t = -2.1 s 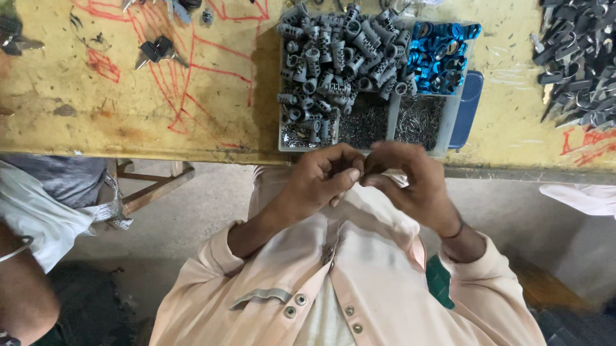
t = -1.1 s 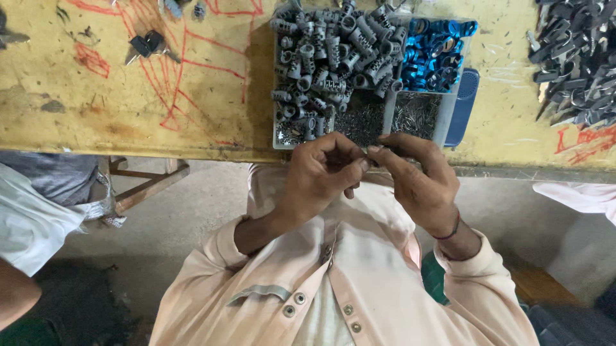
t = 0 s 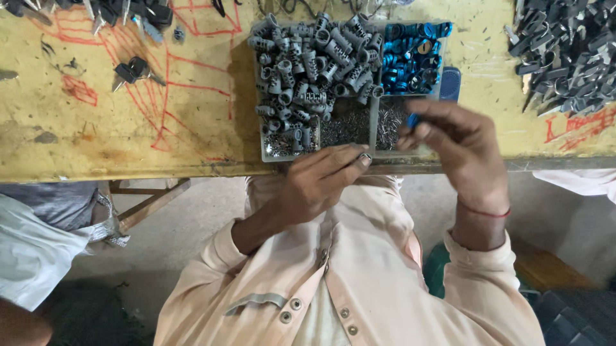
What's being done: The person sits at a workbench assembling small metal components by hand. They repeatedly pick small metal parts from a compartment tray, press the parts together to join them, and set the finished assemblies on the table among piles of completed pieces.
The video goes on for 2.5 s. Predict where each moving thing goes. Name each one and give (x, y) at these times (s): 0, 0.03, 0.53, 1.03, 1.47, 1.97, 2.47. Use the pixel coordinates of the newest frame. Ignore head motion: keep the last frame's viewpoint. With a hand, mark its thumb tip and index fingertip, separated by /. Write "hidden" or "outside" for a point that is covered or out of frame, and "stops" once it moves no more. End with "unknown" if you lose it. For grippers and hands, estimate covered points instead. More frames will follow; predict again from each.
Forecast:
grey lock cylinder: (364, 159) (364, 159) (359, 164) (348, 177) (353, 170) (365, 172) (364, 159)
blue metal cap: (412, 120) (400, 138) (363, 165) (356, 178) (359, 171) (373, 173) (371, 160)
black keys with attached lock: hidden hidden hidden hidden hidden (506, 40) (442, 143)
left hand: (351, 175)/(363, 162) (352, 176)/(363, 162) (352, 180)/(357, 169) (355, 183)/(358, 167) (357, 178)/(363, 163) (369, 180)/(375, 164) (360, 167)/(370, 150)
right hand: (417, 127)/(409, 105) (410, 139)/(402, 118) (375, 165)/(381, 160) (481, 89)/(486, 69) (508, 73)/(531, 60) (500, 46)/(514, 35) (451, 125)/(454, 112)

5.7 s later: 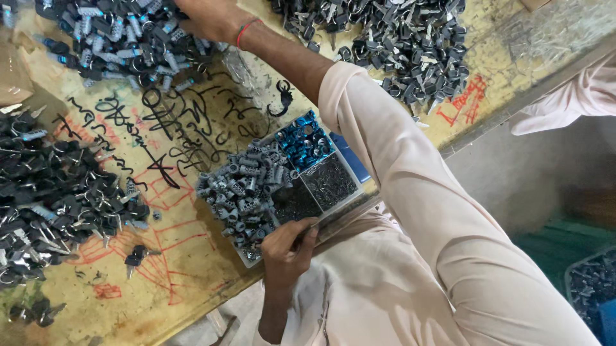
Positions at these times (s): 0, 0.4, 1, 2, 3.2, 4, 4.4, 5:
grey lock cylinder: hidden hidden (295, 231) (303, 219) (300, 179) hidden hidden hidden
blue metal cap: hidden hidden (303, 226) (311, 214) (311, 179) hidden hidden hidden
black keys with attached lock: hidden (194, 13) hidden (327, 205) (337, 198) hidden hidden hidden
left hand: (314, 227)/(312, 220) (303, 229)/(302, 219) (302, 233)/(289, 223) (318, 225)/(304, 204) (286, 226)/(283, 202) (277, 242)/(274, 237) (278, 240)/(276, 237) (272, 256)/(271, 234)

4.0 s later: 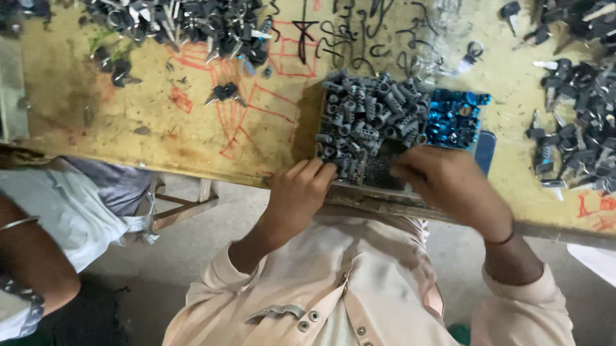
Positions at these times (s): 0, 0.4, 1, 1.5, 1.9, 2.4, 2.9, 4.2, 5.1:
left hand: (328, 179)/(330, 174) (327, 178)/(327, 174) (314, 186)/(330, 169) (311, 187)/(328, 169) (310, 190)/(331, 174) (316, 189)/(329, 173) (375, 187)/(378, 178) (381, 188)/(385, 185) (379, 191)/(385, 186)
right hand: (399, 171)/(400, 162) (391, 180)/(397, 172) (383, 179)/(392, 172) (382, 181)/(390, 173) (384, 184)/(386, 177) (389, 183)/(389, 177) (390, 188)/(388, 185) (432, 185)/(440, 177) (391, 197)/(398, 190)

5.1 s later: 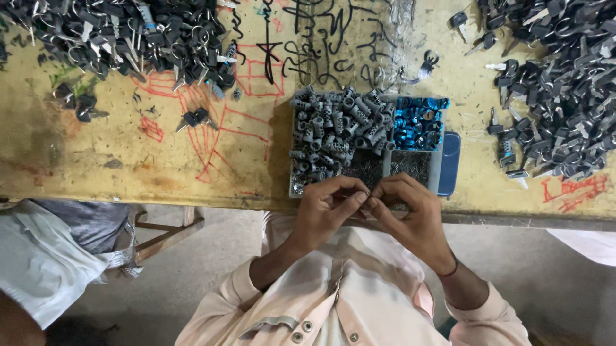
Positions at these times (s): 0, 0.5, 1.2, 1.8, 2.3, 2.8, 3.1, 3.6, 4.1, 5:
grey lock cylinder: (390, 145) (390, 145) (396, 152) (375, 201) (366, 198) (370, 195) (367, 201) (369, 198) (373, 198) (371, 186)
blue metal cap: hidden hidden hidden hidden hidden hidden hidden hidden (441, 133) (405, 187)
left hand: (360, 197)/(365, 192) (362, 206)/(366, 202) (358, 204)/(363, 203) (366, 205)/(362, 204) (361, 202)/(355, 203) (360, 196)/(356, 200) (362, 202)/(354, 203) (365, 204)/(365, 191) stops
right hand: (371, 203)/(377, 195) (374, 209)/(373, 199) (401, 163)/(410, 147) (381, 204)/(382, 191) (392, 209)/(372, 189) (386, 198)/(374, 184) (389, 205)/(375, 189) (415, 146)/(420, 142) (443, 133)/(438, 129) (409, 197)/(406, 180)

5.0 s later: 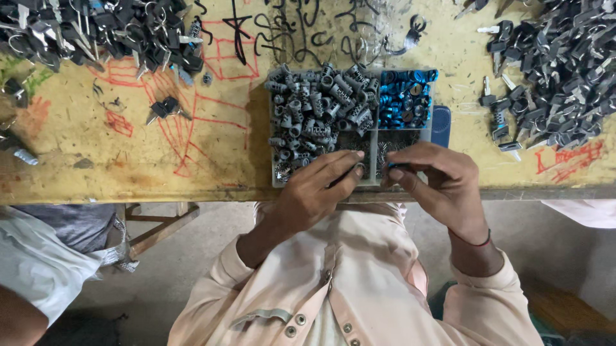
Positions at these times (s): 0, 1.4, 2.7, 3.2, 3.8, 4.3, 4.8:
black keys with attached lock: (501, 130) (516, 148) (387, 183) hidden hidden hidden hidden
grey lock cylinder: (359, 169) (344, 193) (358, 181) hidden hidden hidden hidden
blue metal cap: (395, 167) (353, 196) (365, 181) hidden hidden hidden hidden
left hand: (346, 185)/(356, 174) (347, 198)/(355, 189) (355, 185)/(366, 170) (352, 200)/(358, 183) (320, 195)/(321, 183) (289, 172)/(292, 165) (285, 176)/(290, 169)
right hand: (399, 177)/(395, 161) (498, 158)/(532, 136) (399, 178)/(396, 173) (369, 197)/(358, 170) (507, 96)/(478, 64) (358, 165)/(360, 158) (358, 165)/(364, 157)

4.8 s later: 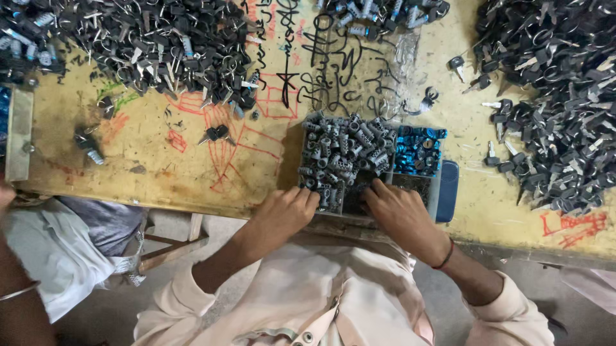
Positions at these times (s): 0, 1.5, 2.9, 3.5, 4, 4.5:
left hand: (301, 209)/(306, 203) (361, 211)/(366, 205) (364, 224)/(365, 220) (371, 219)/(371, 216) (367, 212)/(372, 210) (369, 217)/(372, 212)
right hand: (370, 209)/(376, 202) (376, 210)/(366, 210) (414, 208)/(422, 200) (420, 199)/(421, 194) (381, 218)/(383, 214) (381, 217)/(383, 214)

